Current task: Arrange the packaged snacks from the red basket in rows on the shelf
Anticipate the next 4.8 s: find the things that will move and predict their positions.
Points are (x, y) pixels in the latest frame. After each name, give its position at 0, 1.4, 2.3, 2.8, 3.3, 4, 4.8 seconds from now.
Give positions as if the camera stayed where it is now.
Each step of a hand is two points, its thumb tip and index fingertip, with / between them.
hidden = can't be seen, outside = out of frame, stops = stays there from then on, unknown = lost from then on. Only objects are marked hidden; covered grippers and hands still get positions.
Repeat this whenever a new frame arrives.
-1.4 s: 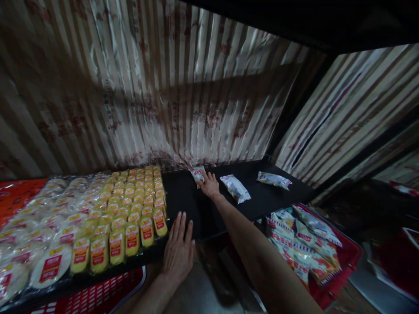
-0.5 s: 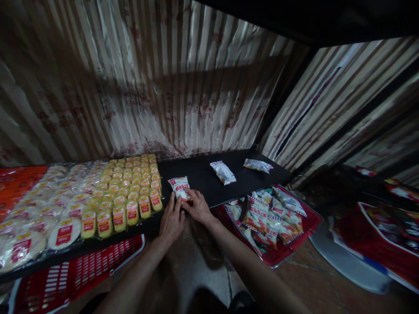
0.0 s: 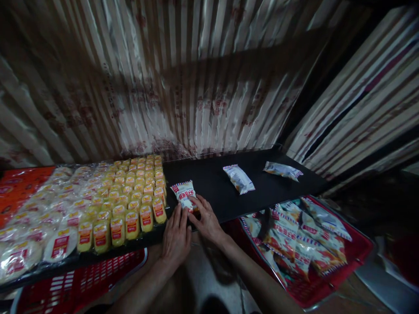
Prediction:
white and orange snack packet with striped edges: (185, 196) (183, 196) (188, 205) (187, 203) (187, 203) (186, 201) (184, 201)
left hand: (185, 227)/(186, 208) (189, 219)/(189, 204) (185, 215)/(179, 200) (185, 215)/(182, 199) (185, 215)/(182, 199) (184, 213)/(180, 198) (181, 207)/(175, 197)
right hand: (189, 213)/(189, 198) (192, 208)/(191, 198) (191, 207)/(196, 193) (192, 206)/(193, 194) (192, 206)/(193, 195) (188, 203)/(191, 194) (187, 205)/(190, 193)

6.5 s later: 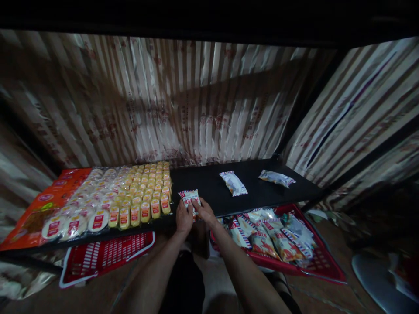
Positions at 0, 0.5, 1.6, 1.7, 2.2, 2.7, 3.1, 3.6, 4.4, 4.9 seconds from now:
white and orange snack packet with striped edges: (191, 201) (189, 200) (189, 199) (189, 199) (188, 200) (186, 193) (187, 190) (187, 189) (189, 187) (189, 183)
left hand: (188, 204)/(184, 198) (188, 202)/(182, 198) (188, 202)/(183, 198) (188, 202)/(183, 198) (188, 202)/(183, 198) (183, 195)/(180, 192) (182, 190)/(181, 188) (180, 188)/(183, 187) (180, 187)/(181, 187) (185, 188)/(184, 183)
right hand: (192, 198)/(192, 198) (192, 198)/(191, 199) (190, 198)/(191, 199) (190, 198)/(191, 199) (190, 198)/(190, 198) (187, 192)/(189, 189) (190, 185)/(187, 188) (191, 184)/(188, 188) (190, 190)/(190, 186) (189, 189)/(194, 183)

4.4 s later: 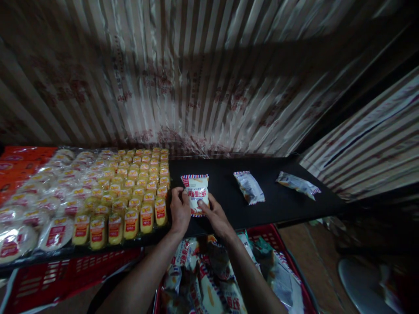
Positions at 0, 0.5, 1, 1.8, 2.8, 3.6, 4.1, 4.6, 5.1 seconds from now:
white and orange snack packet with striped edges: (197, 194) (197, 186) (194, 186) (200, 196) (213, 231) (203, 213) (207, 217) (207, 202) (200, 193)
left hand: (184, 192)/(185, 190) (192, 195)/(190, 186) (193, 193)/(186, 181) (194, 201)/(199, 201) (210, 228)/(214, 224) (202, 206)/(206, 203) (200, 202)/(206, 192) (202, 211)/(198, 191) (192, 203)/(190, 188)
right hand: (200, 201)/(198, 192) (196, 196)/(202, 185) (193, 198)/(199, 183) (202, 227)/(200, 206) (216, 200)/(218, 205) (201, 230)/(209, 211) (202, 231)/(215, 211) (209, 217)/(211, 204) (200, 203)/(204, 193)

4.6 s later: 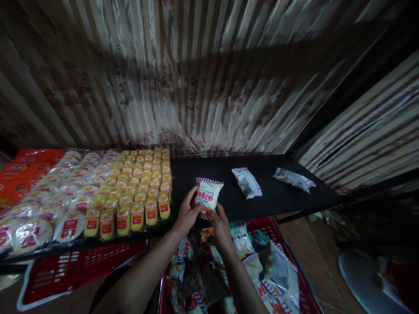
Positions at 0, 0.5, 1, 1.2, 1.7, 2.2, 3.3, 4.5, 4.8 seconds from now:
white and orange snack packet with striped edges: (207, 196) (200, 188) (195, 184) (194, 181) (189, 170) (186, 164) (179, 160) stops
left hand: (202, 204)/(199, 186) (193, 198)/(191, 184) (193, 195)/(190, 182) (193, 196)/(190, 182) (191, 186)/(189, 179) (190, 180)/(188, 175) (187, 180)/(180, 173) stops
right hand: (209, 209)/(211, 199) (200, 198)/(204, 189) (199, 190)/(205, 182) (198, 187)/(204, 179) (193, 176)/(194, 173) (191, 168)/(190, 165) (184, 163)/(183, 159) (183, 163)/(184, 156) (182, 164)/(186, 156)

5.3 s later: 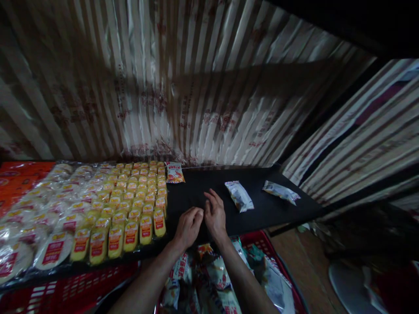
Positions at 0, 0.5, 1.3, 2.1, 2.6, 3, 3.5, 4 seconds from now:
left hand: (201, 211)/(207, 216) outside (205, 277)/(208, 277) (201, 282)/(203, 277) (205, 273)/(208, 279) (204, 268)/(207, 277) (203, 283)/(205, 277) (196, 271)/(191, 267)
right hand: (208, 201)/(204, 194) outside/(257, 298) (257, 286)/(257, 265) (260, 292)/(254, 274) (261, 294)/(256, 275) (259, 290)/(254, 272) (256, 286)/(251, 270) (264, 298)/(260, 274)

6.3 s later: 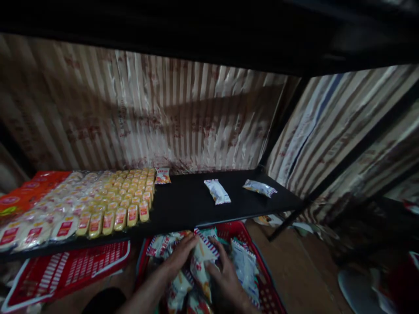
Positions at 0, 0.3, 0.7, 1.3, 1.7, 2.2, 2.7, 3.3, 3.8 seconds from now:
cream snack packet with red lettering and shrimp picture: (203, 263) (201, 257) (193, 252) (196, 250) (204, 257) (209, 252) (202, 244) (199, 238) (200, 238)
right hand: (207, 261)/(207, 240) (209, 245)/(204, 239) (202, 256)/(199, 242) (204, 252)/(199, 250) (210, 243)/(202, 239) (216, 238)/(207, 241) (209, 244)/(204, 240) (206, 251)/(205, 236) (206, 250)/(204, 241)

